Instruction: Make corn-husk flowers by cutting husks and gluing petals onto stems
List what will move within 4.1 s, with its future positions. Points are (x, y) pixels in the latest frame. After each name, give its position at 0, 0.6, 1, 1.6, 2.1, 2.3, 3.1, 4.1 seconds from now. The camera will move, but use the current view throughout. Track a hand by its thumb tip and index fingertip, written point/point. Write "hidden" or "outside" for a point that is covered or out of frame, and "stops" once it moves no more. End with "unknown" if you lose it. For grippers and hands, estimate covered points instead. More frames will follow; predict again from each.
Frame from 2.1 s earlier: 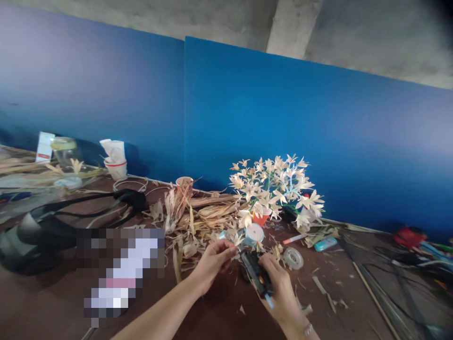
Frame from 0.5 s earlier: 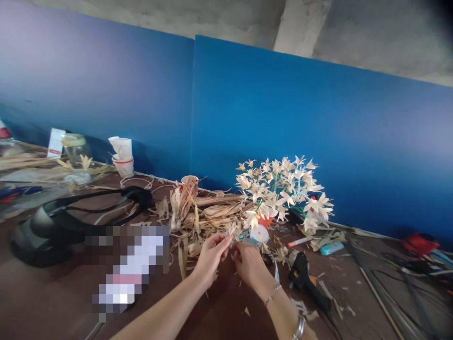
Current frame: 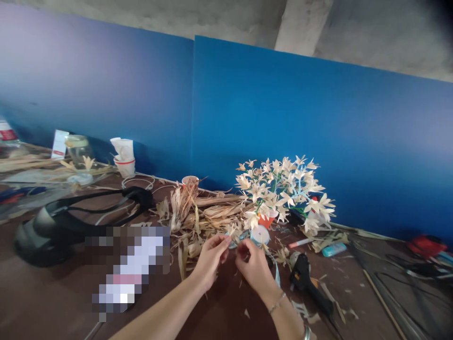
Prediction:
small corn-husk flower: (232, 233) (237, 238) (237, 238) (237, 239) (242, 242) (242, 244) (239, 244) (234, 244)
left hand: (232, 237)/(230, 244) (239, 244)/(236, 252) (239, 245)/(236, 252) (240, 244)/(237, 253) (242, 249)/(240, 254) (243, 251)/(240, 256) (237, 248)/(238, 254) (233, 249)/(237, 256)
right hand: (241, 255)/(236, 252) (243, 245)/(241, 247) (244, 244)/(242, 247) (244, 247)/(242, 247) (250, 240)/(250, 257) (248, 244)/(251, 257) (244, 245)/(246, 257) (237, 256)/(234, 260)

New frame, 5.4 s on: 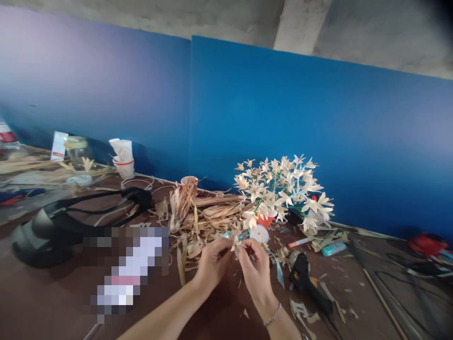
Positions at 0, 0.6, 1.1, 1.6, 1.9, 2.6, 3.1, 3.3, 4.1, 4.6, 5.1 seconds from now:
right hand: (241, 247)/(240, 254) (242, 250)/(240, 256) (241, 247)/(239, 251) (243, 247)/(242, 247) (243, 244)/(241, 246) (242, 243)/(240, 250) (241, 244)/(239, 251) (241, 244)/(240, 252) (240, 251)/(240, 245) (240, 255)/(236, 254) (249, 240)/(245, 242)

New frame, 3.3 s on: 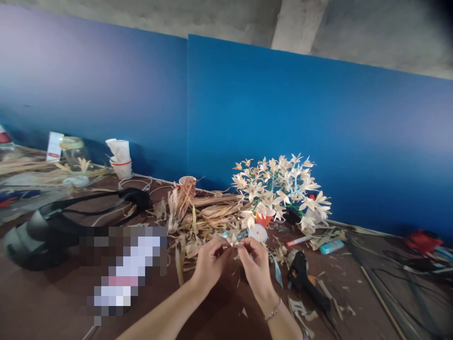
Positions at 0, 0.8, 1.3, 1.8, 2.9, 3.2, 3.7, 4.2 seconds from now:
black hot glue gun: (302, 274) (302, 274) (302, 274) (302, 274) (278, 266) (253, 267) stops
right hand: (239, 243)/(238, 251) (239, 251)/(238, 245) (238, 254)/(234, 253) (247, 240)/(243, 242) (281, 271)/(278, 264) (257, 275)/(252, 270) (255, 274)/(249, 267) (255, 274)/(248, 264)

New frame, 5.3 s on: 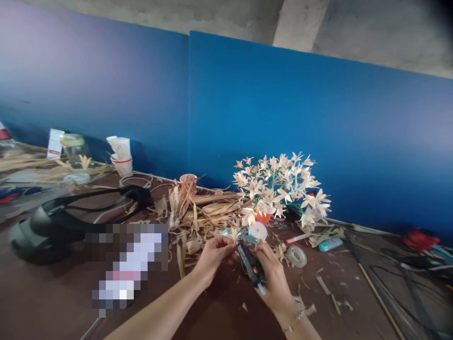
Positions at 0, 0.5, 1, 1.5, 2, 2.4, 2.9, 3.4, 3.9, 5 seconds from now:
black hot glue gun: (251, 264) (258, 262) (298, 259) (306, 267) stops
small corn-husk flower: (236, 235) (237, 240) (227, 230) (222, 226) (222, 226) (231, 235) (235, 238) (236, 238) (236, 238) (239, 241)
left hand: (238, 244)/(233, 247) (242, 248)/(235, 250) (231, 236)/(227, 237) (224, 230)/(221, 232) (224, 229)/(223, 234) (234, 238)/(229, 241) (239, 245)/(232, 246) (241, 247)/(235, 248) stops
right hand: (254, 270)/(251, 267) (261, 266)/(257, 257) (299, 275)/(300, 263) (261, 255)/(257, 259) (249, 252)/(246, 255) (243, 244)/(240, 238) (243, 242)/(240, 245) (243, 243)/(240, 246) (244, 244)/(240, 246) (245, 242)/(246, 250)

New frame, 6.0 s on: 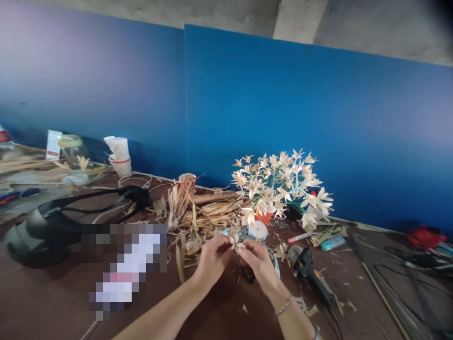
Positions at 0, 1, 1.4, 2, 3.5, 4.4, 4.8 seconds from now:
small corn-husk flower: (236, 243) (236, 245) (237, 245) (236, 244) (234, 241) (225, 230) (221, 224)
black-handled scissors: (248, 271) (248, 271) (248, 271) (248, 271) (248, 271) (248, 271) (256, 262)
left hand: (234, 247)/(233, 251) (235, 247)/(234, 251) (234, 247)/(234, 252) (234, 246)/(233, 250) (232, 251)/(234, 255) (229, 235)/(229, 238) (225, 232)/(223, 233)
right hand: (239, 247)/(244, 259) (243, 244)/(246, 253) (244, 244)/(246, 253) (246, 239)/(245, 250) (239, 254)/(235, 252) (258, 270)/(255, 255) (265, 267)/(254, 243)

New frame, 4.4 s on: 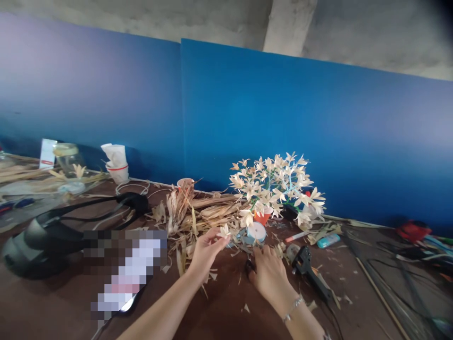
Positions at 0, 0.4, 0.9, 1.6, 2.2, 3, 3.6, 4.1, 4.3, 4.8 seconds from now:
small corn-husk flower: (224, 232) (221, 227) (221, 228) (229, 238) (228, 238) (233, 244) (239, 242) (238, 243) (238, 243) (239, 247)
black-handled scissors: (250, 264) (256, 261) (263, 255) (249, 264) (251, 267) (246, 277) (249, 281) stops
left hand: (229, 237)/(229, 240) (225, 234)/(223, 235) (224, 233)/(220, 240) (232, 243)/(224, 250) (232, 243)/(229, 247) (232, 247)/(232, 252) (234, 249)/(239, 245) (232, 247)/(235, 247) (232, 247)/(234, 250) (235, 249)/(234, 254)
right hand: (258, 271)/(255, 256) (265, 267)/(254, 245) (264, 264)/(257, 255) (247, 275)/(238, 267) (254, 274)/(242, 270) (250, 280)/(242, 260) (242, 249)/(243, 255) (240, 250)/(241, 258) (240, 251)/(242, 259) (242, 255)/(244, 262)

